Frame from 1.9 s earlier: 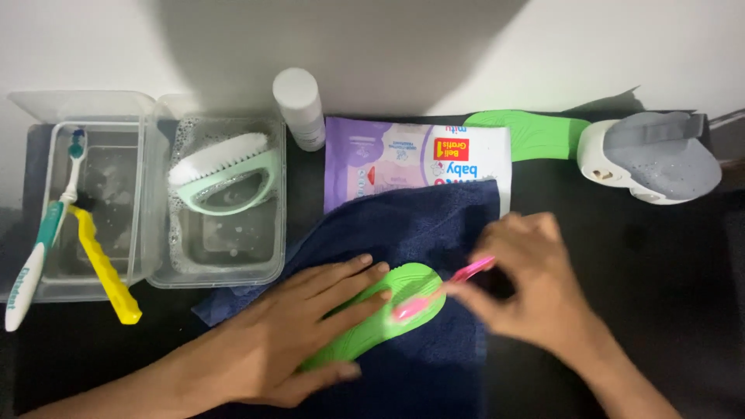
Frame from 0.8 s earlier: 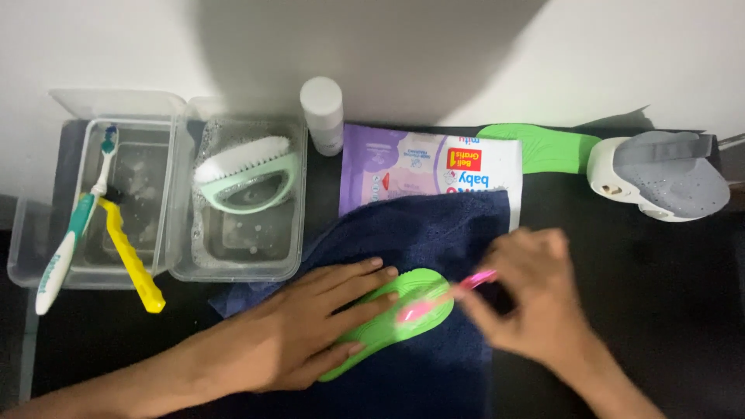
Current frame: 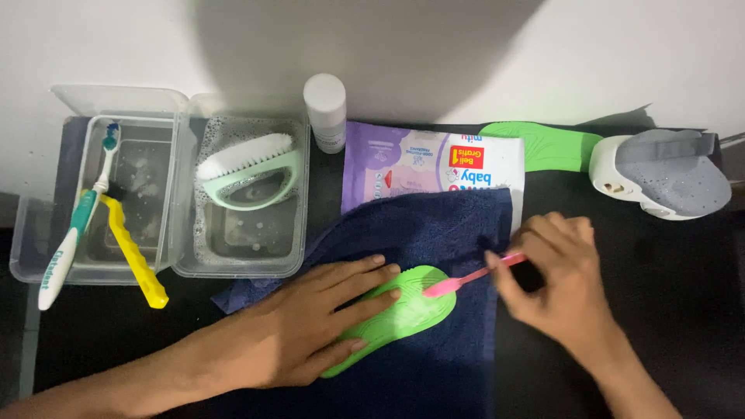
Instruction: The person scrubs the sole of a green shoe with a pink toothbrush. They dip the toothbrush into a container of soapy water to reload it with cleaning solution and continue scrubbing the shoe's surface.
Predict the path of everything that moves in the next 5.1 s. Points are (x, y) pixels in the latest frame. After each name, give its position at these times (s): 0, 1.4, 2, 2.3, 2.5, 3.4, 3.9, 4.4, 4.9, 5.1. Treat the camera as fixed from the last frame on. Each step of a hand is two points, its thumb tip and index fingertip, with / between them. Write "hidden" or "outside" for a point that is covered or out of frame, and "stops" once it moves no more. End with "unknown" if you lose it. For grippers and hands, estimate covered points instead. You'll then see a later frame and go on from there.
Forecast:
pink toothbrush: (473, 276) (429, 292) (424, 298) (443, 283) (430, 305) (403, 326) (424, 309) (444, 292) (437, 307) (426, 324)
left hand: (364, 345)/(398, 298) (373, 349)/(396, 276) (371, 355)/(390, 277) (366, 399)/(392, 274) (367, 388)/(392, 275) (365, 392)/(385, 282) (366, 390)/(384, 282) (375, 374)/(383, 279) stops
right hand: (487, 253)/(519, 267) (432, 285)/(469, 281) (426, 293)/(461, 286) (439, 290)/(472, 279) (431, 303)/(459, 293) (415, 319)/(436, 308) (426, 302)/(459, 299) (446, 289)/(478, 281) (439, 297)/(461, 291) (422, 319)/(447, 303)

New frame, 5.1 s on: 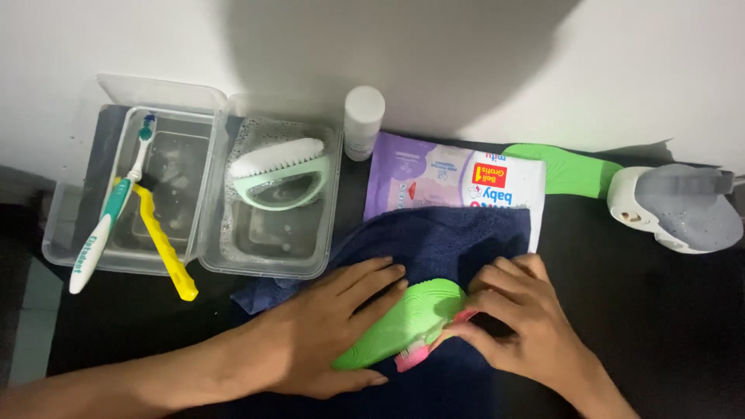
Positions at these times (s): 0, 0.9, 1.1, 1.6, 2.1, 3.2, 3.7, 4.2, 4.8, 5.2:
pink toothbrush: (442, 335) (419, 336) (424, 318) (414, 341) (424, 324) (439, 319) (462, 322) (467, 314) (468, 302) (479, 304)
left hand: (385, 383)/(405, 286) (385, 382)/(404, 287) (384, 383)/(404, 286) (387, 386)/(405, 287) (373, 408)/(406, 288) (378, 398)/(407, 287) stops
right hand: (439, 330)/(464, 316) (427, 330)/(447, 321) (436, 320)/(457, 312) (424, 340)/(445, 322) (431, 326)/(463, 312) (449, 316)/(468, 312) (463, 324)/(495, 311) (469, 317)/(501, 308) (470, 299)/(504, 296) (481, 304)/(518, 298)

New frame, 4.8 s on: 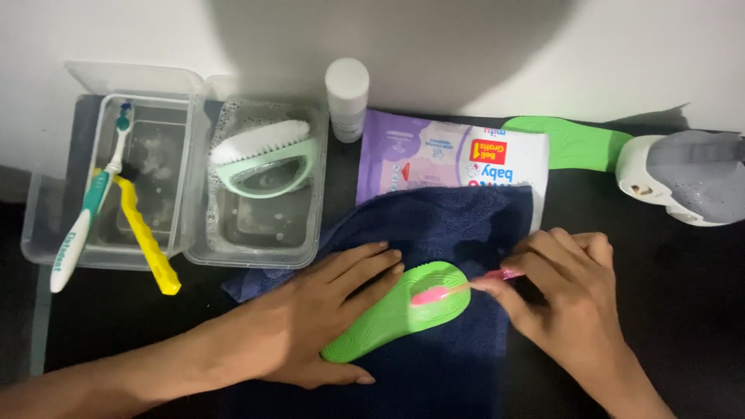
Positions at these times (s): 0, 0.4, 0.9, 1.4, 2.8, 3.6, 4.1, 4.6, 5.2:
pink toothbrush: (467, 285) (478, 287) (467, 298) (478, 286) (459, 292) (466, 281) (452, 290) (443, 296) (444, 281)
right hand: (468, 282)/(505, 278) (480, 287)/(519, 279) (468, 298)/(501, 289) (480, 292)/(510, 277) (461, 298)/(482, 283) (468, 283)/(496, 270) (455, 295)/(472, 279) (447, 300)/(464, 284) (450, 280)/(469, 273)

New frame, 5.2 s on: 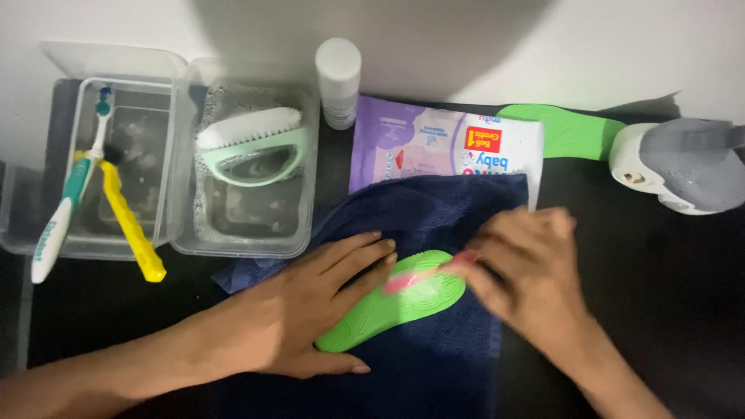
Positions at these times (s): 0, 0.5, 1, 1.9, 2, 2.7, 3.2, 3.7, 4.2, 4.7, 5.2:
pink toothbrush: (438, 270) (430, 276) (439, 274) (452, 285) (464, 280) (476, 274) (477, 273) (489, 279) (490, 288) (501, 273) (507, 257)
right hand: (444, 269)/(463, 262) (435, 273)/(457, 263) (445, 276)/(464, 263) (458, 288)/(471, 279) (473, 281)/(487, 270) (484, 275)/(503, 260) (481, 279)/(499, 264) (492, 280)/(506, 275) (495, 293)/(507, 283) (512, 281)/(521, 263) (510, 265)/(534, 252)

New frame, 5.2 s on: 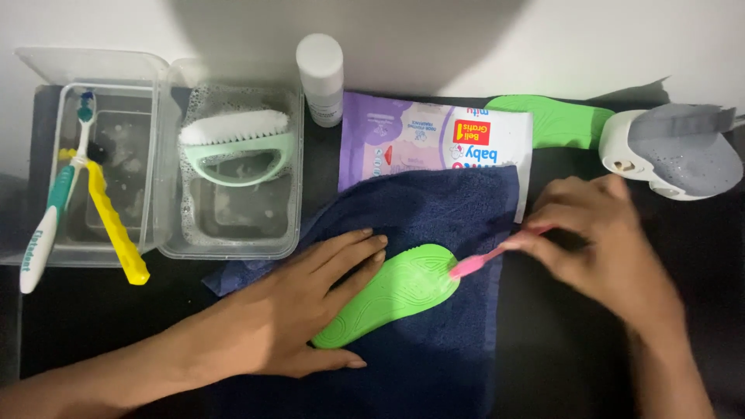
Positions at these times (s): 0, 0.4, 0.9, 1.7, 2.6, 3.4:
pink toothbrush: (499, 249) (506, 241) (487, 242) (485, 267) (486, 278) (489, 276)
right hand: (502, 257)/(526, 244) (511, 243)/(536, 237) (489, 247)/(513, 235) (495, 273)/(504, 256) (496, 274)/(503, 262) (502, 278)/(503, 255)

